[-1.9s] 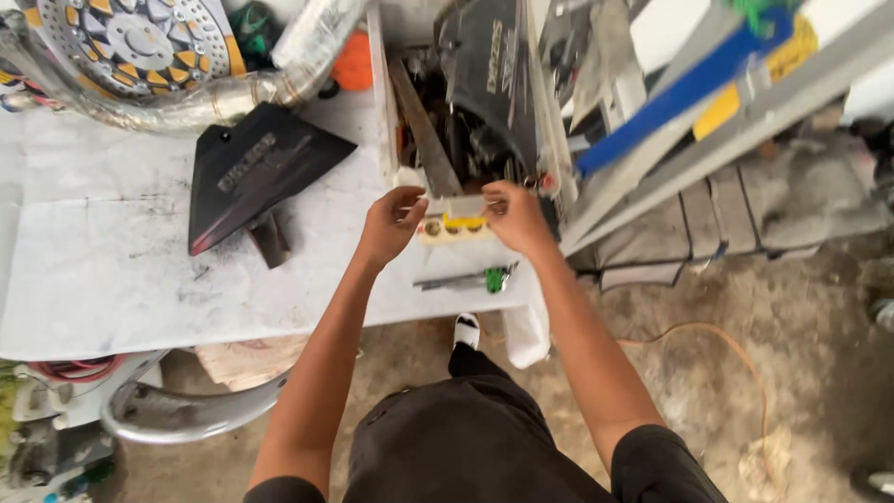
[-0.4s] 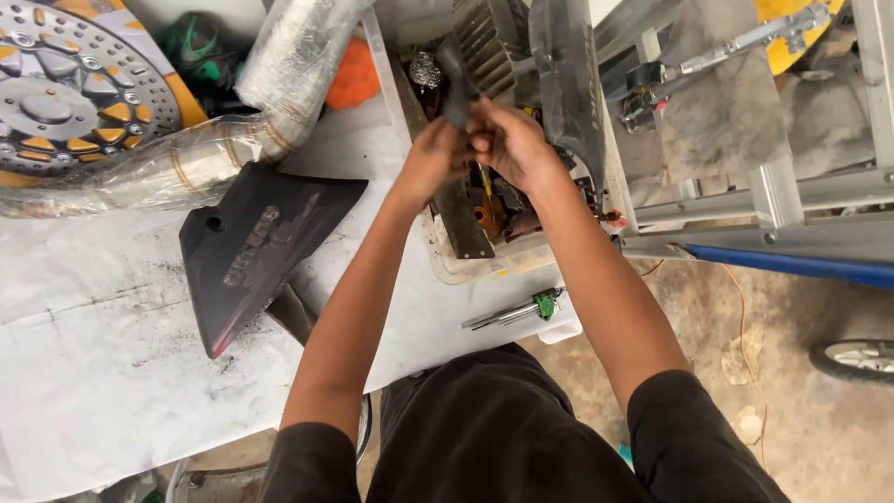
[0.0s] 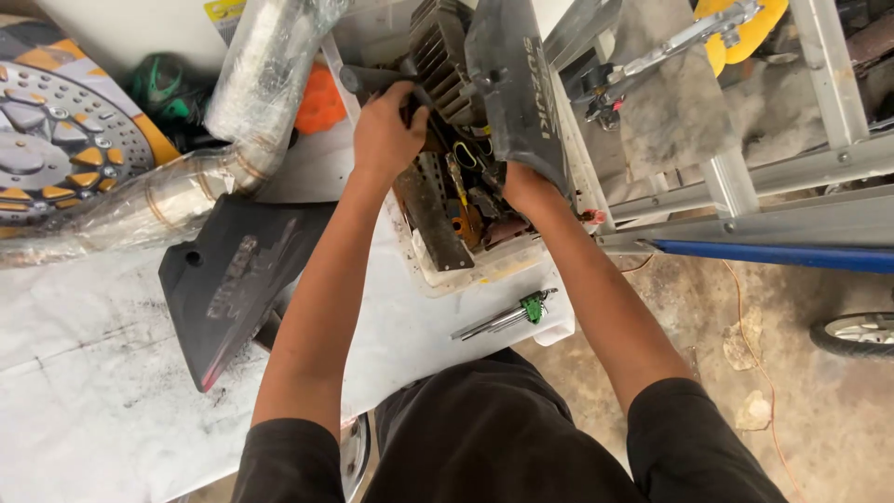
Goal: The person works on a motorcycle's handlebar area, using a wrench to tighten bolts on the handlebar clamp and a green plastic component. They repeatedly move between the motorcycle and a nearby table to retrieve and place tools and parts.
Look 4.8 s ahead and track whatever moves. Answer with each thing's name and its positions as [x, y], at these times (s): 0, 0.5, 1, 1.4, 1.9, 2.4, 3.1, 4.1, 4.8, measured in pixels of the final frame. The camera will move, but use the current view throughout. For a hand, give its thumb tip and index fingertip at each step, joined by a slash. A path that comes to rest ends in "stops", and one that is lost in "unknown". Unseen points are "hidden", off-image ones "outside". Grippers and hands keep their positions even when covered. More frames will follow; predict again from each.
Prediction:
black rubber mallet: [398, 95] [384, 86] [457, 179] [459, 211] [588, 378] outside outside outside outside
dusty black Suzuki side cover: [520, 87] [559, 76] [559, 76] [559, 76] [559, 76] hidden hidden hidden hidden
left hand: [423, 108]/[413, 83] [403, 82]/[392, 63] [470, 222]/[485, 190] [392, 142]/[376, 119] [520, 253]/[555, 259] outside outside outside outside
right hand: [509, 185]/[508, 153] [510, 156]/[504, 137] [440, 141]/[451, 138] [466, 222]/[471, 233] [587, 387]/[580, 414] outside outside outside outside

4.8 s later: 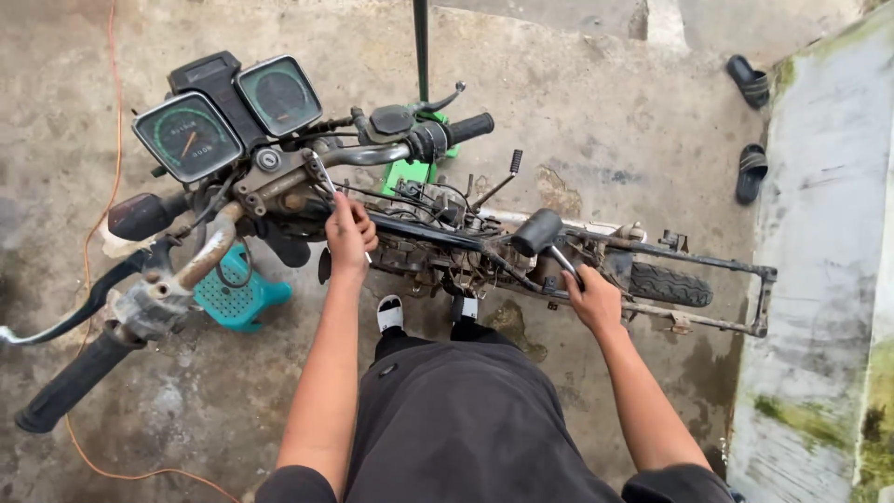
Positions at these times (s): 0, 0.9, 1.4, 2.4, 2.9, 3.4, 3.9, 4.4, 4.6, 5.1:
black rubber mallet: [555, 251] [577, 264] stops
silver wrench: [338, 207] [344, 207] [334, 185] [339, 190] [361, 178] [353, 180] [333, 182] [314, 187] stops
motorcycle handlebar with gauges: [279, 184] [279, 184] [266, 187] [257, 192] [257, 186] [251, 180] stops
left hand: [339, 191]/[363, 215] [343, 193]/[346, 186] [325, 152]/[337, 141] [313, 159]/[322, 159] [321, 168]/[326, 167] [322, 162]/[321, 165] [317, 154]/[328, 157] [317, 145]/[304, 150] [312, 145]/[319, 158] [317, 149]/[303, 151]
right hand: [564, 273]/[578, 283] [487, 221]/[499, 223] [348, 192]/[340, 211] [340, 193]/[358, 215] [361, 178]/[385, 189] [346, 181]/[374, 200] [330, 197]/[334, 225] [302, 188]/[286, 207] [300, 189]/[284, 203] [292, 205]/[298, 218]

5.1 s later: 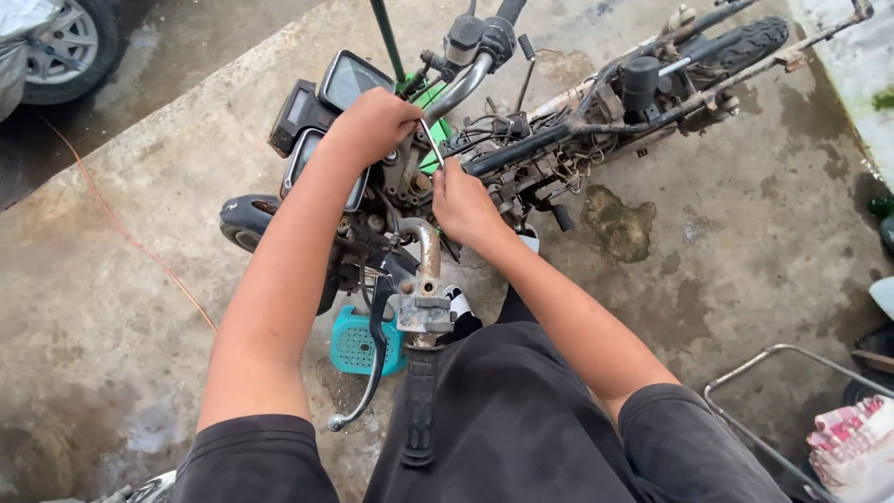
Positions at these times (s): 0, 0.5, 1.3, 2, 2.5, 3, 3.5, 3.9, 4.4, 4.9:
silver wrench: [437, 152] [442, 147] [450, 113] [439, 145] [426, 157] [443, 146] [443, 145] [449, 122] [447, 131] [430, 158]
right hand: [435, 172]/[442, 185] [446, 161]/[461, 175] [443, 119]/[475, 126] [443, 159]/[446, 183] [420, 170]/[418, 197] [452, 156]/[456, 182] [445, 161]/[460, 176] [447, 119]/[470, 113] [450, 160]/[466, 159] [426, 187]/[421, 189]

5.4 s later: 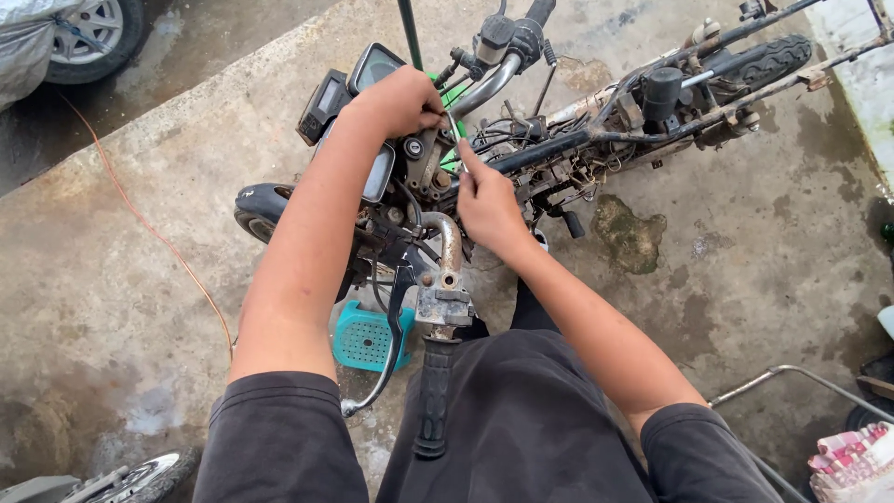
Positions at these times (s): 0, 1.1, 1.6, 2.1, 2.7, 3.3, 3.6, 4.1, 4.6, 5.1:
silver wrench: [458, 142] [475, 139] [483, 117] [470, 142] [453, 155] [455, 161] [472, 145] [476, 137] [491, 114] [458, 167]
left hand: [436, 121]/[432, 126] [450, 127]/[451, 122] [453, 132]/[452, 124] [445, 123]/[440, 123] [444, 130]/[442, 123] [441, 136]/[440, 128] [442, 136]/[440, 127] [450, 128]/[452, 115] [461, 118]/[457, 110] [446, 124]/[451, 121]
right hand: [466, 176]/[461, 140] [477, 174]/[486, 153] [496, 119]/[510, 119] [481, 164]/[464, 161] [451, 178]/[436, 171] [458, 181]/[442, 172] [486, 161]/[483, 149] [475, 157]/[483, 174] [499, 128]/[516, 137] [457, 178]/[441, 182]

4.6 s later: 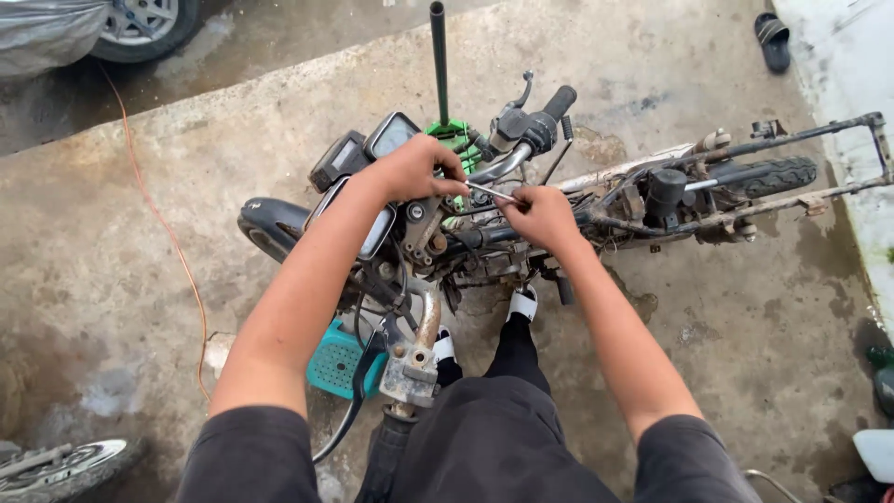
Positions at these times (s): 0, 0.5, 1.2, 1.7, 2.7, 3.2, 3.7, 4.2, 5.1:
silver wrench: [496, 194] [456, 236] [463, 226] [473, 215] [482, 190] [488, 173] [435, 263] [453, 251] [444, 262]
left hand: [466, 194]/[464, 186] [452, 193]/[458, 192] [453, 196]/[452, 195] [450, 198]/[444, 197] [451, 203]/[446, 196] [470, 177]/[459, 185] [413, 241]/[418, 233] [420, 250]/[418, 244] [414, 252]/[411, 243]
right hand: [501, 207]/[516, 218] [452, 247]/[437, 247] [462, 251]/[450, 237] [482, 252]/[476, 236] [490, 192]/[503, 184] [511, 171]/[509, 182] [461, 290]/[443, 294] [480, 257]/[472, 259] [462, 276]/[457, 293]

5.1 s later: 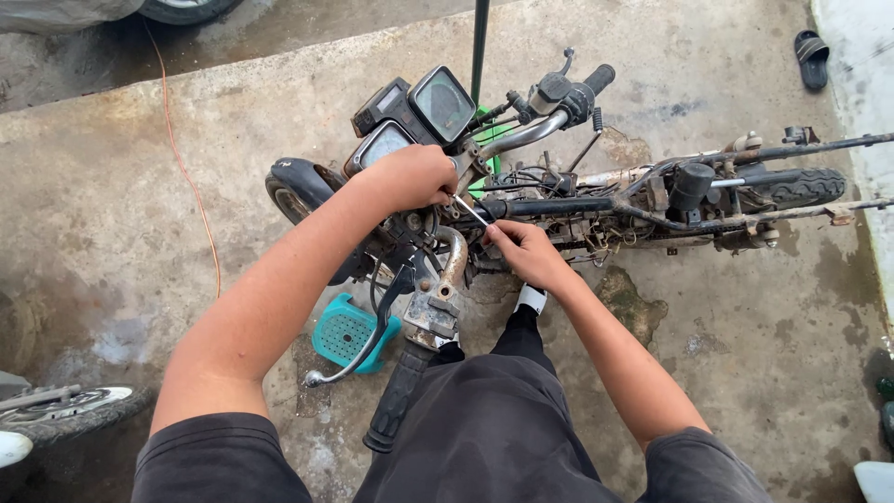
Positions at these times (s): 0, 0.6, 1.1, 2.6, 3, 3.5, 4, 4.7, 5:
black rubber mallet: [719, 183] [719, 183] [719, 183] [720, 188] [579, 182] [528, 174] [560, 129] [673, 174] [669, 171]
silver wrench: [475, 215] [460, 193] [464, 198] [472, 215] [475, 217] [477, 209] [474, 208] [471, 220] [468, 222]
left hand: [447, 204]/[444, 196] [438, 188]/[439, 187] [451, 198]/[458, 193] [489, 223]/[508, 228] [486, 226]/[505, 226] [491, 222]/[516, 230] [485, 220]/[509, 229] [477, 230]/[497, 236] [477, 230]/[496, 238]
right hand: [492, 229]/[485, 246] [451, 193]/[456, 205] [453, 207]/[452, 197] [745, 196]/[750, 194] [599, 200]/[586, 220] [544, 203]/[562, 217] [587, 143]/[603, 177] [689, 186]/[697, 184] [680, 205]/[684, 192]

